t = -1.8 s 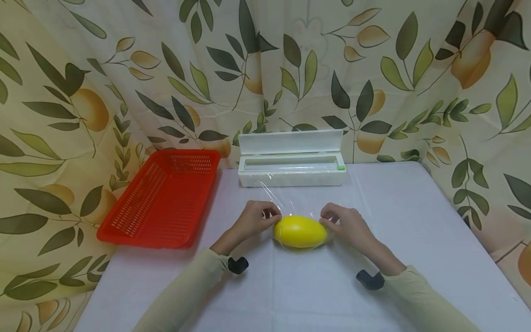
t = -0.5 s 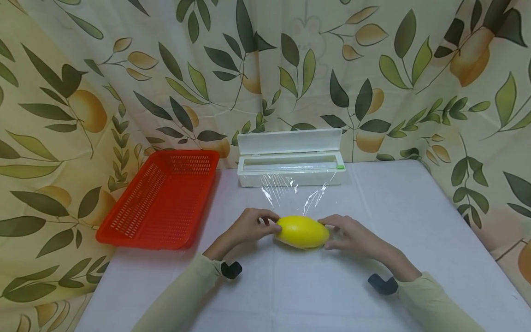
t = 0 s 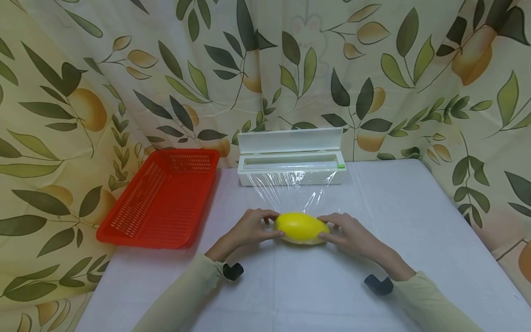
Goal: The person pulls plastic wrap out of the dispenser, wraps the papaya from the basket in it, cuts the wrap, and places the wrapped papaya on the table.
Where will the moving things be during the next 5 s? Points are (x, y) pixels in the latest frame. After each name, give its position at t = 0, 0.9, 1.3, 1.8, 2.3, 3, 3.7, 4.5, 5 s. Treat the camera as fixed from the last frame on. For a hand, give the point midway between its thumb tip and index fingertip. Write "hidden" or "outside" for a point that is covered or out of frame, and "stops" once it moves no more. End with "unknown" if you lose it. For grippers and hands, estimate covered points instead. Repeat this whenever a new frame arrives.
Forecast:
yellow papaya: (300, 227) (300, 226) (300, 223) (300, 222) (299, 220) (299, 214) (298, 210) (297, 207) (297, 206)
left hand: (293, 226) (291, 223) (290, 220) (291, 221) (292, 218) (293, 214) (295, 211) (294, 207) (294, 206)
right hand: (327, 228) (326, 224) (330, 221) (329, 223) (324, 225) (324, 212) (323, 209) (322, 204) (322, 201)

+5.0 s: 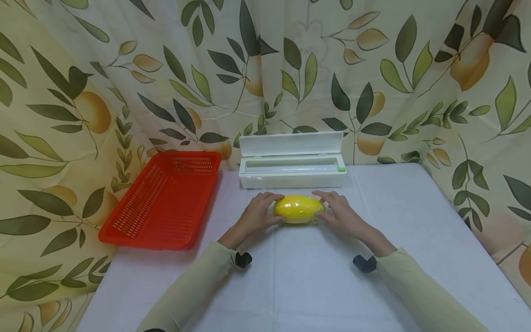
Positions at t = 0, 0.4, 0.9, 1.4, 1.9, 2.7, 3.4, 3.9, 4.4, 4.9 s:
yellow papaya: (298, 208) (298, 207) (298, 204) (298, 201) (297, 195) (297, 191) stops
left hand: (295, 208) (296, 207) (296, 203) (296, 203) (297, 195) (296, 190) (301, 192) stops
right hand: (323, 204) (321, 205) (319, 204) (318, 201) (318, 192) stops

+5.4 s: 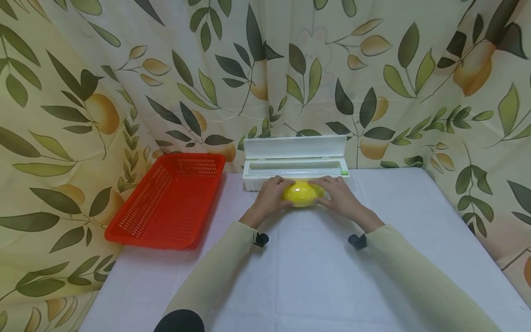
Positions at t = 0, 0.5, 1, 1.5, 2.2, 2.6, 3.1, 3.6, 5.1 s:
right hand: (321, 192) (333, 179) (344, 173) (347, 172) stops

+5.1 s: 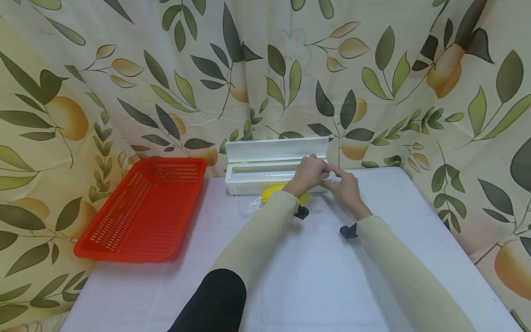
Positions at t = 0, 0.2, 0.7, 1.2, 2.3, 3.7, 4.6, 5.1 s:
left hand: (336, 175) (335, 175) (334, 174) (331, 173) (326, 174) (318, 174) (306, 175) (285, 176)

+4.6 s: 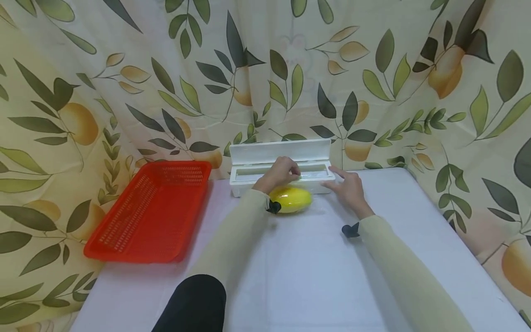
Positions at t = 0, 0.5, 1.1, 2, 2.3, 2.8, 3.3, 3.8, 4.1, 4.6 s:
left hand: (309, 176) (289, 178) (266, 179) (250, 180) (244, 179) (244, 179) (244, 180) (240, 181) (247, 188) (247, 185)

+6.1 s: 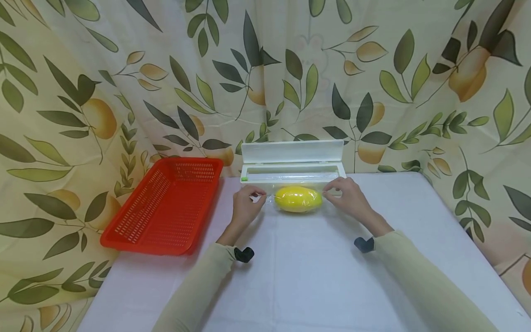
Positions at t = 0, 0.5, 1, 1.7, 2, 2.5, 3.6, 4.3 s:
clear plastic wrap sheet: (296, 197) (298, 199) (298, 200) (298, 198) (298, 198) (298, 198) (297, 202) (298, 209)
left hand: (275, 194) (291, 200) (298, 202) (300, 202) (301, 201) (302, 201) (300, 207) (301, 210)
right hand: (333, 193) (327, 195) (325, 200) (322, 203) (323, 201) (323, 198) (315, 208) (316, 209)

